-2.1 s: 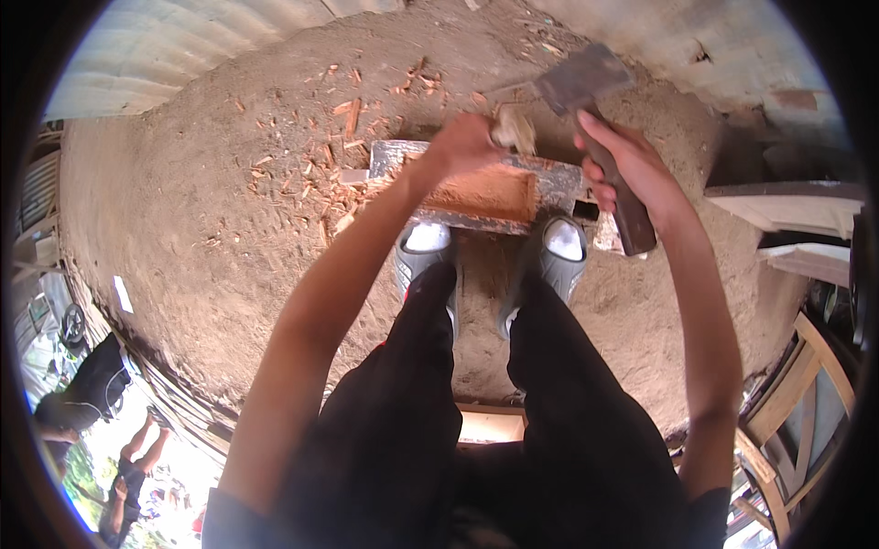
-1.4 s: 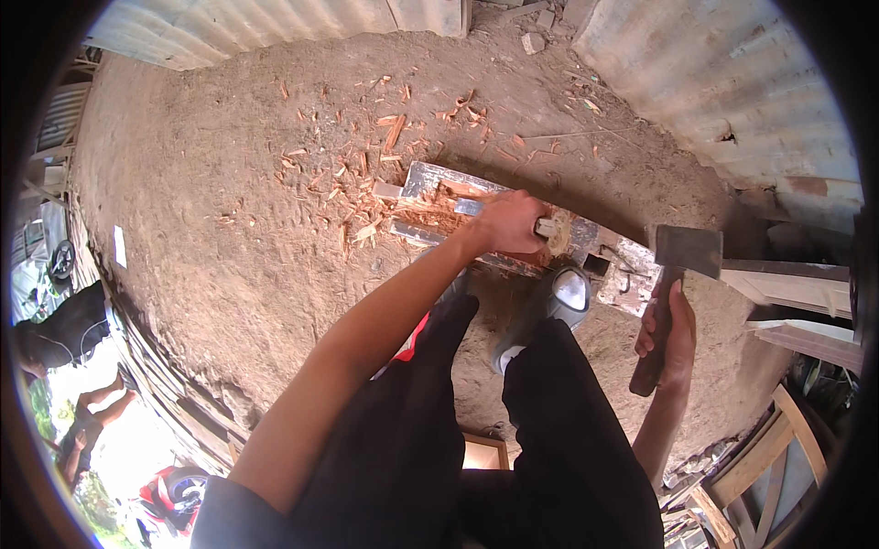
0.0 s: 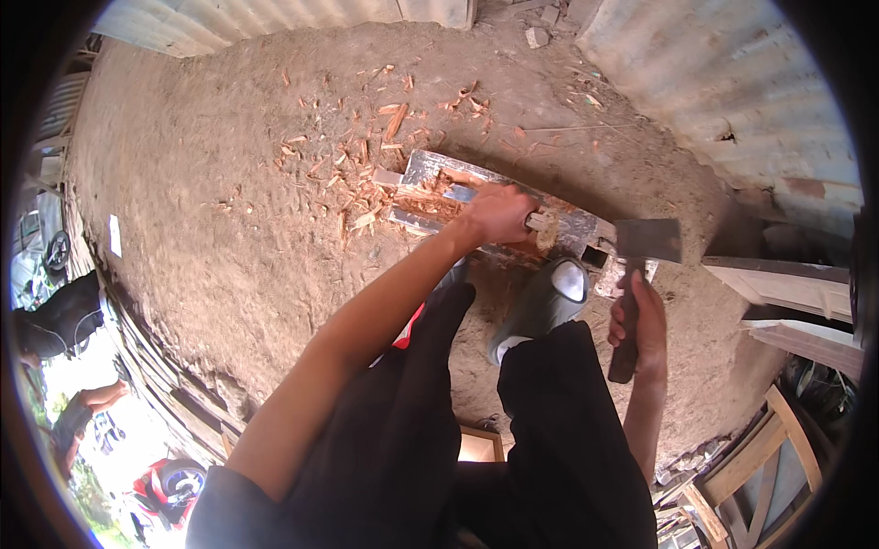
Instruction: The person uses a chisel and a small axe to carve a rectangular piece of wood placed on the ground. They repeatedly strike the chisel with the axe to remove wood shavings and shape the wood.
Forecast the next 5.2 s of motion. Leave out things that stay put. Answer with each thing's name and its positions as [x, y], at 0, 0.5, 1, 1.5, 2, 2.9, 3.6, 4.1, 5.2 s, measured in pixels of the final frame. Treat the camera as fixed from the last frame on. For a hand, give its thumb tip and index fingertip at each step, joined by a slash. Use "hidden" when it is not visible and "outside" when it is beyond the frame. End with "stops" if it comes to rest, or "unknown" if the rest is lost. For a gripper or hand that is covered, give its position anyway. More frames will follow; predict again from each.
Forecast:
chisel with frayed wooden handle: [505, 210] [502, 196] [508, 198] [479, 206] [395, 152] [429, 152] [441, 154] [439, 191] [559, 229]
small axe with dark handle: [636, 279] [591, 261] [584, 252] [625, 284] [605, 294] [665, 151] [523, 134] [615, 253] [653, 308]
left hand: [530, 238]/[527, 212] [535, 211]/[531, 195] [533, 208]/[530, 193] [497, 196]/[500, 186] [401, 139]/[409, 144] [464, 154]/[463, 140] [469, 154]/[469, 152] [474, 193]/[475, 176] [580, 239]/[582, 223]
right hand: [640, 270]/[624, 284] [586, 254]/[571, 270] [590, 247]/[578, 262] [626, 271]/[608, 282] [604, 293]/[588, 303] [625, 154]/[608, 150] [500, 155]/[523, 177] [605, 258]/[594, 274] [655, 309]/[634, 311]

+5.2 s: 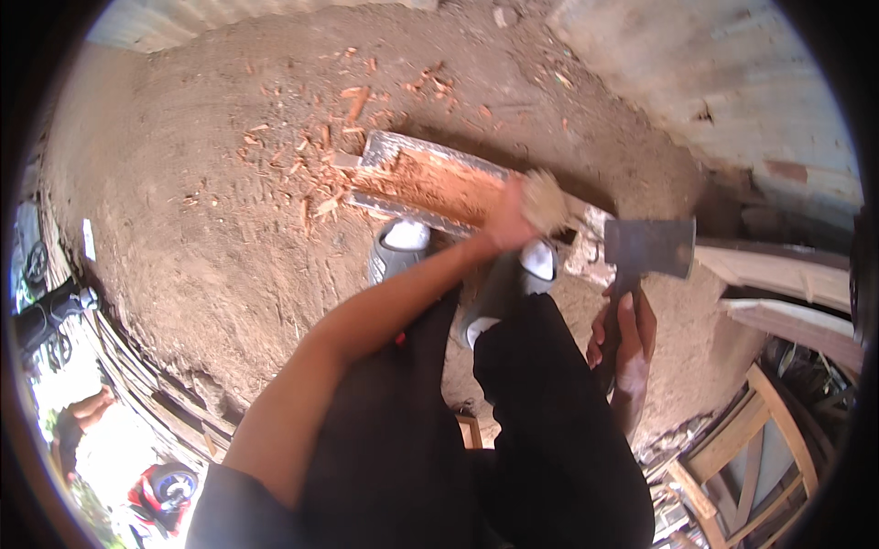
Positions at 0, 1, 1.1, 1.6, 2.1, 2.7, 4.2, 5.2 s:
chisel with frayed wooden handle: [529, 210] [553, 242] [554, 243] [567, 259] [506, 195] [511, 187] [547, 257] [557, 245]
small axe with dark handle: [626, 291] [641, 299] [638, 302] [652, 309] [633, 295] [607, 240] [628, 310] [639, 308]
left hand: [550, 220]/[552, 204] [568, 255]/[567, 242] [572, 261]/[572, 244] [573, 281]/[585, 262] [543, 190]/[537, 185] [544, 196]/[534, 191] [557, 278]/[564, 264] [577, 258]/[573, 246]
right hand: [629, 292]/[606, 294] [622, 297]/[615, 288] [612, 300]/[606, 293] [651, 304]/[633, 304] [633, 296]/[613, 294] [599, 255]/[581, 255] [628, 306]/[610, 304] [628, 298]/[611, 299]

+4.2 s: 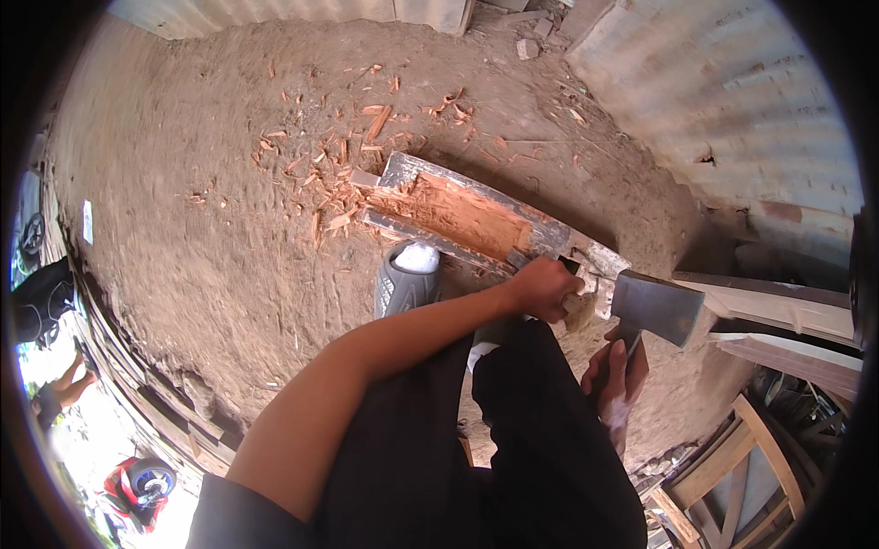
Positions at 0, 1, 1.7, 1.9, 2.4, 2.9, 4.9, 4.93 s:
chisel with frayed wooden handle: [549, 287] [560, 275] [548, 264] [550, 267] [551, 260] [552, 263] stops
small axe with dark handle: [626, 340] [636, 339] [629, 340] [618, 337] [605, 330] [644, 334] [619, 348] [625, 348]
left hand: [558, 308]/[565, 294] [577, 289]/[575, 277] [566, 278]/[567, 266] [567, 283]/[569, 268] [566, 277]/[573, 264] [564, 281]/[569, 268] stops
right hand: [627, 337]/[609, 335] [625, 329]/[609, 329] [630, 332]/[610, 330] [621, 333]/[600, 331] [609, 330]/[597, 332] [640, 325]/[623, 326] [610, 345]/[597, 344] [618, 345]/[604, 344]

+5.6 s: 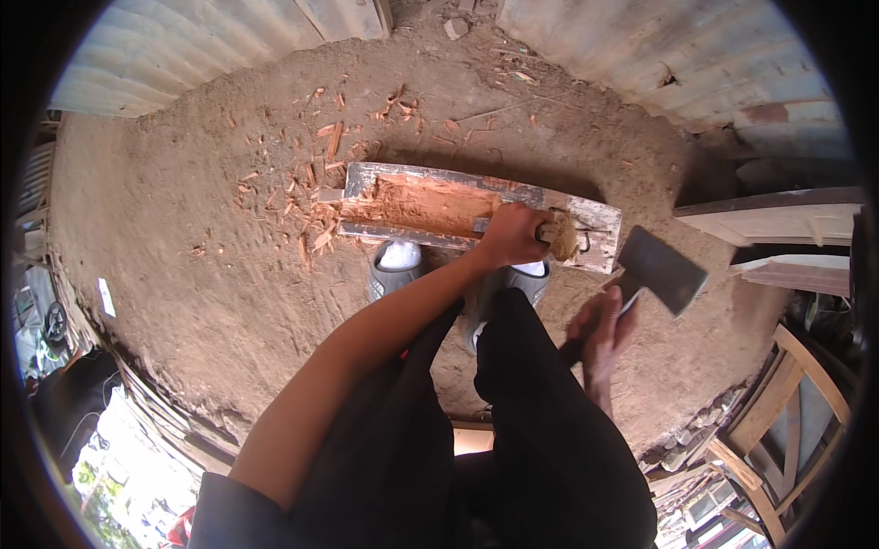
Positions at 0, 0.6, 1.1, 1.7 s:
small axe with dark handle: [626, 295] [618, 299] [598, 281] [601, 281]
right hand: [617, 288]/[602, 290] [608, 293]/[597, 299] [592, 283]/[585, 290] [594, 287]/[584, 295]

